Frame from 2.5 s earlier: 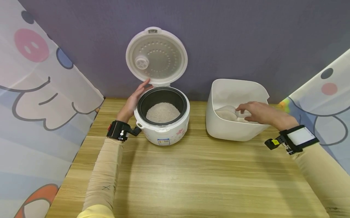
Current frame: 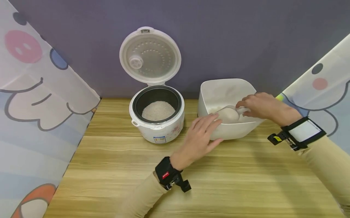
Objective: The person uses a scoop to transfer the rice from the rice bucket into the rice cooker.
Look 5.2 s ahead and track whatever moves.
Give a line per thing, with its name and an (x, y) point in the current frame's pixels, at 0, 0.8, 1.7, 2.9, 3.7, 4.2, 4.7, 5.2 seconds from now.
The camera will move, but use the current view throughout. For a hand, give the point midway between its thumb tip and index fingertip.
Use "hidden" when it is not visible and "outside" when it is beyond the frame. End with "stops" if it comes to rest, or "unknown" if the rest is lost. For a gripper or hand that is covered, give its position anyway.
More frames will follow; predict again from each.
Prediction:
clear plastic rice scoop: (232, 113) (233, 109) (230, 119) (233, 117) (235, 114) (236, 111) (235, 110) (234, 92)
right hand: (244, 114) (244, 102) (239, 121) (245, 116) (250, 114) (251, 112) (251, 111) (250, 94)

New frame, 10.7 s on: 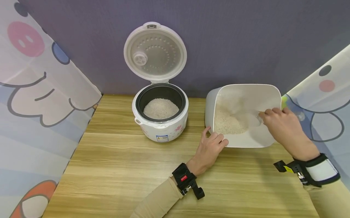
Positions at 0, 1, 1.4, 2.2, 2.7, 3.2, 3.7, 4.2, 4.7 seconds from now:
clear plastic rice scoop: (252, 119) (239, 126) (236, 126) (236, 127) (232, 126) (236, 124) (237, 120) (237, 115) (240, 111)
white plastic rice bucket: (243, 116) (241, 114) (239, 113) (239, 114) (238, 113) (237, 111) (235, 109) (234, 107) (234, 106)
right hand: (269, 116) (252, 128) (249, 128) (249, 129) (244, 129) (249, 127) (251, 124) (251, 118) (255, 114)

